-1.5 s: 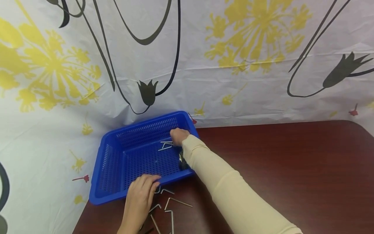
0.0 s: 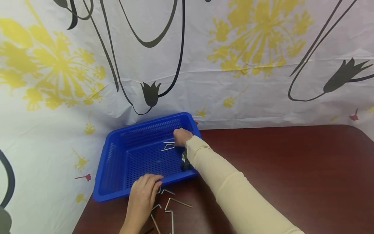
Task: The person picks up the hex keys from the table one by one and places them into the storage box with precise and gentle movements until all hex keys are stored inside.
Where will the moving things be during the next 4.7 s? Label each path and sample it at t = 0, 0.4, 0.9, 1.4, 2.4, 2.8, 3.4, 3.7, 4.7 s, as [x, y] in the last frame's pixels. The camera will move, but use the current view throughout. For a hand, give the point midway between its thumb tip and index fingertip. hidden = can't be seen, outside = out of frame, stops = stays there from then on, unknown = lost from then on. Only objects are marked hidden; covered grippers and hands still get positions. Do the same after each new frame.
silver hex key: [155, 224] [155, 224] [155, 224] [155, 224] [155, 224] [155, 224] [155, 224] [165, 228] [170, 218]
left hand: [165, 179] [166, 179] [166, 181] [167, 182] [168, 203] [170, 229] outside outside outside
right hand: [180, 143] [179, 141] [178, 138] [183, 139] [189, 163] [192, 171] [195, 175] stops

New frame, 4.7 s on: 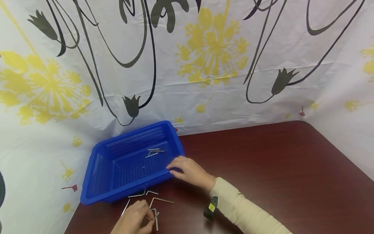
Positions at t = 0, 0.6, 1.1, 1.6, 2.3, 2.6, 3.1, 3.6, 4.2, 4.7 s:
silver hex key: [155, 216] [151, 187] [146, 157] [151, 144] [158, 138] [162, 140] hidden hidden [170, 152] [170, 152]
left hand: [156, 220] [151, 190] [146, 162] [151, 147] [160, 141] [163, 143] [166, 148] [169, 151] stops

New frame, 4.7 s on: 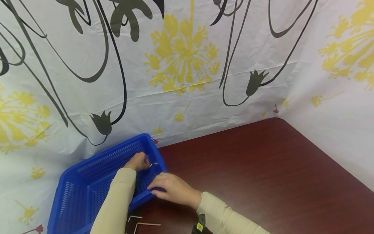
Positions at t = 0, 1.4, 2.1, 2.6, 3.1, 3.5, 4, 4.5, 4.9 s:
long brownish metal hex key: [146, 224] [146, 224] [146, 224] [146, 224] [141, 223] [141, 222] [141, 217] [138, 214] [136, 200]
left hand: [150, 167] [132, 165] [117, 193] [119, 207] stops
right hand: [153, 191] [151, 192] [129, 211] [139, 229] [149, 227] [151, 223] [153, 217] [151, 213] [149, 201]

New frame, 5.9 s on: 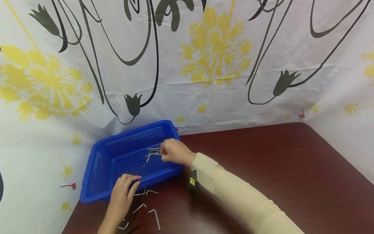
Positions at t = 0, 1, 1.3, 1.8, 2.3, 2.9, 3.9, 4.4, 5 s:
long brownish metal hex key: [155, 154] [152, 143] [152, 139] [154, 145] [154, 146] [154, 148] [155, 148] [155, 148] hidden
left hand: [143, 180] [144, 179] [144, 180] [144, 179] [143, 179] [143, 179] [144, 179] [144, 178] [154, 197]
right hand: [169, 155] [162, 144] [160, 143] [162, 145] unknown

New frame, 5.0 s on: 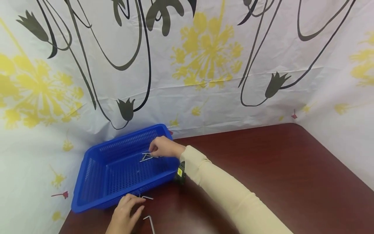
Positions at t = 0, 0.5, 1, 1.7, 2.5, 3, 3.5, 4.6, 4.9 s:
thick silver hex key: [151, 224] [151, 224] [151, 224] [152, 223] [151, 212] [148, 199] [144, 181] [145, 152] [146, 146]
left hand: [148, 203] [153, 218] [152, 219] [151, 219] [149, 205] [147, 193] [141, 175] [143, 146] [143, 141]
right hand: [153, 153] [159, 164] [165, 175] stops

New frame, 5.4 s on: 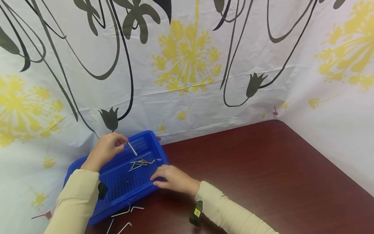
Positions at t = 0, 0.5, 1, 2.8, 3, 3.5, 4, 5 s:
thick silver hex key: [132, 148] [133, 144] [136, 147] [143, 162] [143, 162] [141, 166] [140, 170] [140, 170]
left hand: [128, 144] [129, 140] [132, 144] [139, 163] [139, 163] [138, 163] [136, 163] [122, 164]

